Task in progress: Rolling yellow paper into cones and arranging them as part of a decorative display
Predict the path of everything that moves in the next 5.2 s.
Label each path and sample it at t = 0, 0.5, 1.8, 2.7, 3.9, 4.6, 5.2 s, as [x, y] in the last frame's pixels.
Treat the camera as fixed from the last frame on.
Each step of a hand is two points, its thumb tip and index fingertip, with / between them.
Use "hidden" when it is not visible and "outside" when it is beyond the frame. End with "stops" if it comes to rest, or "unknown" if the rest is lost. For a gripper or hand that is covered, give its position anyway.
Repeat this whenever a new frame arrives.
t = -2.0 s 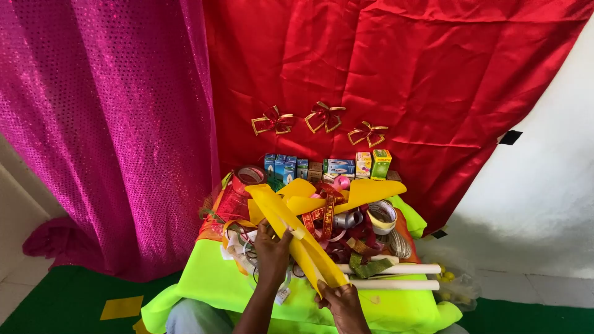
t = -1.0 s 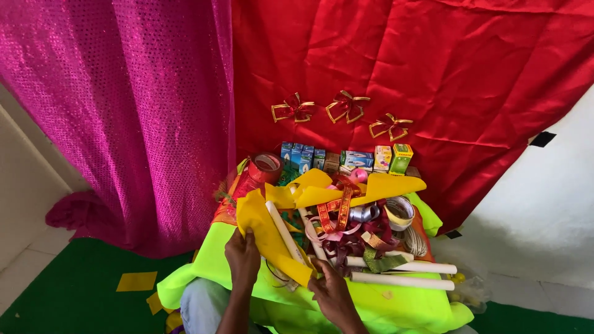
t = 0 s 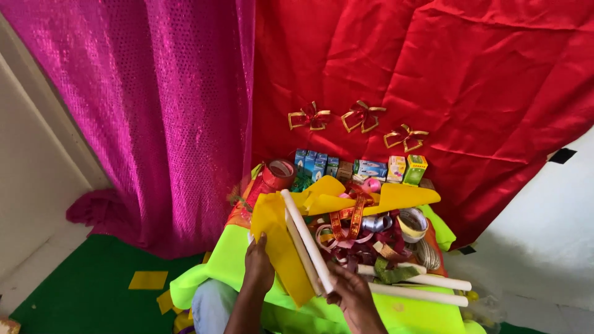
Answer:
yellow paper sheet with tape tabs: [280, 247] [306, 216] [327, 211] [262, 216] [276, 235] [284, 237] [293, 230]
white tube: [307, 241] [334, 227] [313, 222] [258, 227] [272, 243] [278, 245] [289, 241]
white tube: [416, 277] [416, 277] [416, 277] [416, 277] [412, 276] [413, 264] [322, 233]
left hand: [263, 234]/[272, 232] [289, 203]/[300, 201] [317, 202]/[313, 193] [250, 201]/[246, 197] [267, 219]/[264, 213] [273, 221]/[269, 214] [279, 218]/[270, 208]
right hand: [329, 281]/[326, 265] [326, 285]/[332, 259] [339, 264]/[337, 250] [331, 285]/[332, 274] [442, 277]/[467, 275] [475, 275]/[476, 273] [358, 267]/[364, 264]

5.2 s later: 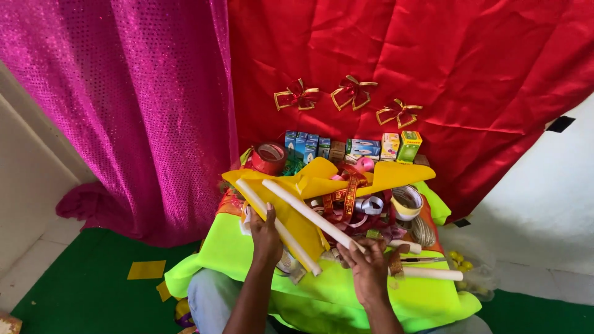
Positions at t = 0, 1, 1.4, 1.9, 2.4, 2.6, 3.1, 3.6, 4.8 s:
yellow paper sheet with tape tabs: [284, 215] [280, 207] [280, 204] [277, 206] [276, 198] [274, 182] [284, 172] [308, 207] [287, 196]
white tube: [278, 227] [275, 225] [276, 222] [274, 217] [297, 210] [298, 225] [298, 225] hidden hidden
white tube: [314, 216] [289, 221] [289, 220] [310, 212] [319, 210] [321, 209] [334, 202] [325, 204] [274, 204]
left hand: [268, 204]/[260, 193] [273, 202]/[268, 193] [274, 201]/[272, 193] [268, 198]/[265, 195] [262, 197]/[268, 183] [261, 184]/[269, 172] [254, 172]/[270, 175] [284, 195]/[298, 187] [278, 190]/[249, 178]
right hand: [352, 247]/[358, 245] [336, 257]/[333, 251] [325, 262]/[326, 253] [341, 260]/[334, 255] [343, 261]/[338, 255] [342, 261]/[339, 250] [349, 260]/[348, 247] [350, 259]/[349, 246] [351, 250]/[353, 235]

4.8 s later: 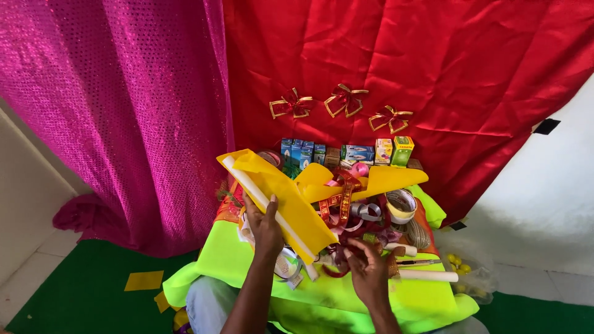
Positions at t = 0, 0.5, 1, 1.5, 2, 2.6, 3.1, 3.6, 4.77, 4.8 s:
yellow paper sheet with tape tabs: [282, 202] [279, 204] [297, 221] [305, 219] [308, 219] [309, 218] [309, 219] [311, 221] [312, 233] [312, 233]
white tube: [270, 210] [266, 212] [284, 226] [295, 229] [304, 232] [304, 229] [303, 229] [305, 231] [305, 240] [305, 240]
left hand: [273, 196]/[245, 186] [269, 197]/[239, 192] [274, 214]/[256, 200] [281, 212]/[274, 193] [291, 211]/[288, 194] [292, 210]/[287, 192] [294, 213]/[286, 194] [298, 213]/[288, 203] [284, 187]/[280, 187] [285, 187]/[282, 187]
right hand: [347, 253]/[348, 239] [343, 258]/[337, 262] [324, 272]/[323, 259] [323, 272]/[324, 253] [331, 264]/[327, 253] [340, 269]/[349, 287] [337, 271]/[335, 261] [330, 273]/[334, 258] [337, 273]/[335, 262] [337, 273]/[335, 263]

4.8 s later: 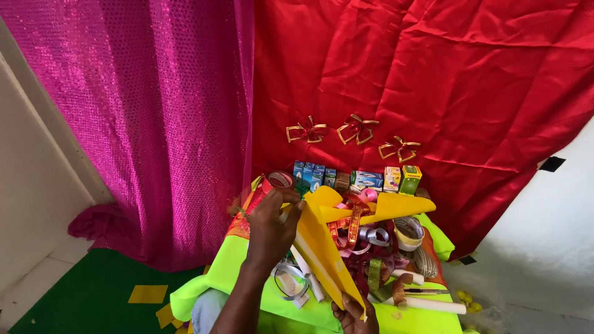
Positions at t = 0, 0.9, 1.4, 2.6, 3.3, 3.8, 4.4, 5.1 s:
yellow paper sheet with tape tabs: [323, 252] [310, 247] [305, 245] [298, 238] [295, 243] [296, 242] [306, 250] [315, 246]
white tube: [314, 261] [302, 256] [299, 257] hidden hidden hidden hidden hidden
left hand: [302, 203]/[299, 203] [295, 206]/[292, 210] [294, 187]/[290, 190] [306, 247]/[302, 233] [310, 250]/[298, 236] [309, 251]/[298, 239] [316, 252]/[309, 242] [313, 248]/[315, 242]
right hand: [345, 297]/[343, 286] [345, 297]/[344, 283] [352, 293]/[345, 283] [339, 312]/[337, 288] [333, 304]/[334, 289] [331, 308]/[333, 292] [335, 302]/[337, 289] [347, 290]/[341, 291]

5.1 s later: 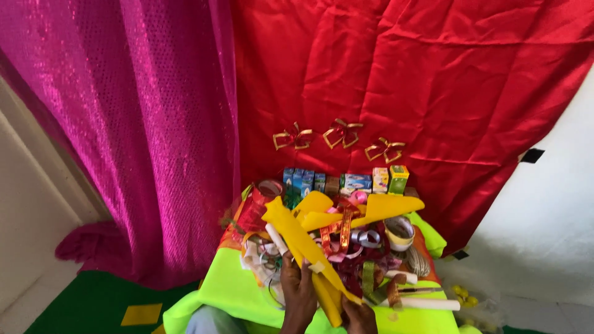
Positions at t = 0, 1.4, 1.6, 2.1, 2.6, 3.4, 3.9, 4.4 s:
yellow paper sheet with tape tabs: [308, 254] [294, 262] [299, 266] [301, 266] [303, 270] [304, 274] stops
left hand: [305, 257]/[307, 251] [294, 262]/[300, 259] [297, 260]/[295, 252] [301, 264]/[290, 254] [302, 265]/[293, 259] [305, 269]/[306, 266] [306, 272]/[308, 275] [308, 277]/[308, 267]
right hand: [343, 296]/[338, 298] [351, 300]/[356, 289] [356, 299]/[361, 291] [358, 299]/[362, 291] [351, 300]/[354, 287] [357, 296]/[358, 281] [360, 296]/[358, 291] [363, 296]/[360, 289]

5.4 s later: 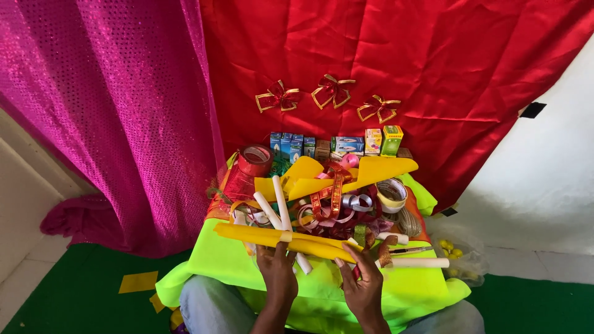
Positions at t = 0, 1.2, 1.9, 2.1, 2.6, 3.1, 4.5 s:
yellow paper sheet with tape tabs: [288, 242] [295, 245] [300, 244] [302, 244] [303, 243] [299, 243] [273, 232]
left hand: [285, 236]/[267, 223] [252, 228]/[258, 226] [274, 226]/[267, 222] [271, 228]/[271, 224] [272, 228]/[270, 224] [300, 241]/[293, 235] [271, 230]/[258, 221]
right hand: [340, 262]/[344, 245] [349, 271]/[354, 254] [355, 274]/[360, 256] [358, 267]/[364, 255] [359, 257]/[360, 251] [355, 258]/[358, 252] [372, 248]/[373, 241]

